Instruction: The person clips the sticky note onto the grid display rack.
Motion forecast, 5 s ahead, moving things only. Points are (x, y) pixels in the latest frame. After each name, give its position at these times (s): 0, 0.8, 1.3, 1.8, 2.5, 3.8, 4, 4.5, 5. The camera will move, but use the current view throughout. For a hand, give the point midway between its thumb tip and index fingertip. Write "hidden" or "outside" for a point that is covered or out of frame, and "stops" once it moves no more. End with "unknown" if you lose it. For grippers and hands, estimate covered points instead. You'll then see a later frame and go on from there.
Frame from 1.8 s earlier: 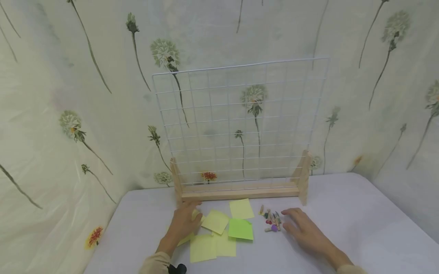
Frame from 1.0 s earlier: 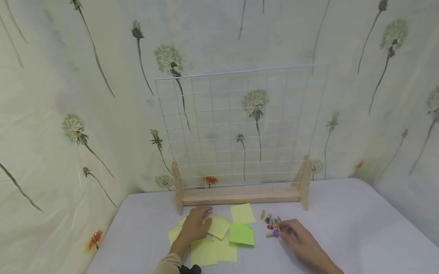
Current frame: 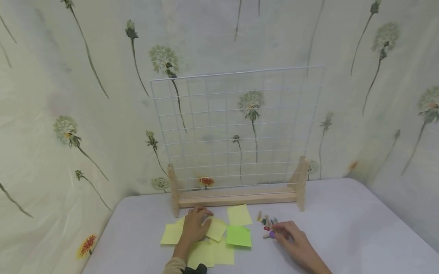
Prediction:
pale yellow sticky note: (216, 229) (216, 229) (216, 227) (214, 219) (208, 200) (201, 172) (199, 169) (200, 163) (198, 159)
mini clothespin with purple heart: (270, 235) (270, 235) (269, 236) (268, 233) (273, 231) (267, 226) (267, 224) (263, 215) (260, 207)
left hand: (221, 214) (219, 214) (218, 211) (215, 203) (208, 187) (200, 160) (199, 157) (198, 153) (196, 148)
right hand: (280, 227) (277, 231) (278, 231) (279, 228) (280, 224) (275, 219) (275, 218) (271, 210) (267, 203)

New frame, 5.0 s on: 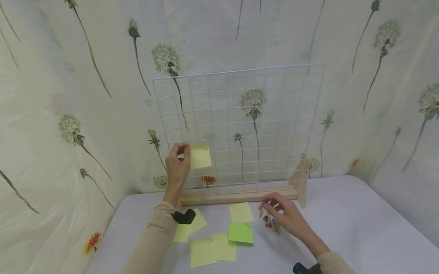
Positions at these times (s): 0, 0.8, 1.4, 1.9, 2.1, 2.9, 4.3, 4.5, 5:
pale yellow sticky note: (200, 157) (201, 151) (201, 148) (200, 144) (200, 142) (200, 136) (202, 127) stops
mini clothespin with purple heart: (261, 205) (253, 186) (245, 176) (243, 172) (243, 171) (240, 167) (227, 144) (226, 138) (220, 130)
left hand: (198, 146) (199, 141) (198, 137) (198, 134) (198, 131) (197, 126) (198, 119) stops
right hand: (269, 201) (260, 184) (252, 175) (250, 171) (250, 170) (248, 165) (236, 142) (234, 136) (228, 129)

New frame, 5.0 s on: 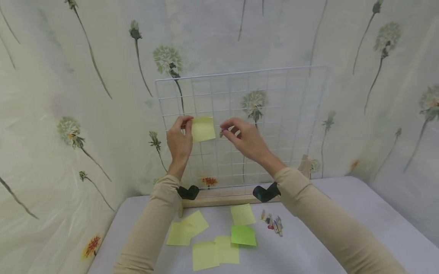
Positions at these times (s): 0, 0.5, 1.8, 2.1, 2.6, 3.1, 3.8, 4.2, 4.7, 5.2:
mini clothespin with purple heart: (222, 132) (218, 125) (211, 113) (210, 112) (208, 110) (207, 109) stops
right hand: (230, 130) (226, 124) (219, 112) (217, 111) (217, 109) (215, 109) (214, 108) stops

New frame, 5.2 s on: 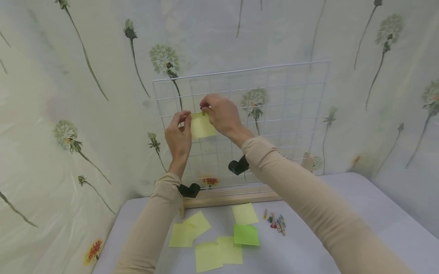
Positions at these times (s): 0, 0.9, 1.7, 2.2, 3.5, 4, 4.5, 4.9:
left hand: (199, 115) (198, 116) (197, 138) (198, 143) (211, 162) (223, 181) (228, 188) (235, 198)
right hand: (210, 109) (213, 106) (241, 141) (247, 148) (260, 163) (270, 176) (274, 181) (277, 184)

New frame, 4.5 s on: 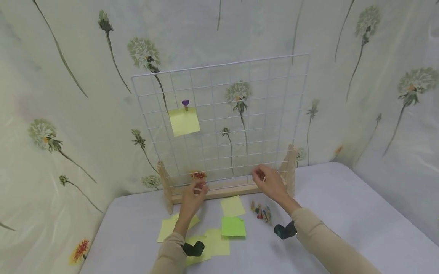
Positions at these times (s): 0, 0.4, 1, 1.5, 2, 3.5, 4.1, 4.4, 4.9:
left hand: (216, 183) (223, 192) (233, 205) (237, 210) (237, 212) (235, 215) (235, 215) (234, 214) (233, 211)
right hand: (261, 174) (263, 177) (268, 184) (275, 191) (278, 196) (275, 195) stops

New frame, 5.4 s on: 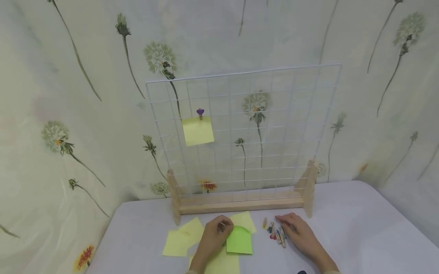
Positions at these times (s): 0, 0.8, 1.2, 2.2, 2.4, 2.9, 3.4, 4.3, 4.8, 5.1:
bright green sticky note: (239, 241) (239, 237) (238, 235) (239, 224) (239, 222) (237, 213) (236, 205) (236, 187) (235, 176) (236, 171)
mini clothespin with blue decoration: (282, 230) (282, 230) (282, 230) (280, 229) (281, 229) (282, 226) (282, 225) (282, 222) (284, 218) (289, 215)
left hand: (241, 223) (239, 219) (238, 217) (238, 209) (238, 207) (236, 199) (235, 190) (233, 172) (233, 162) (234, 157)
right hand: (285, 217) (286, 221) (287, 222) (286, 221) (286, 220) (289, 217) (288, 217) (288, 216) (293, 211) (296, 209)

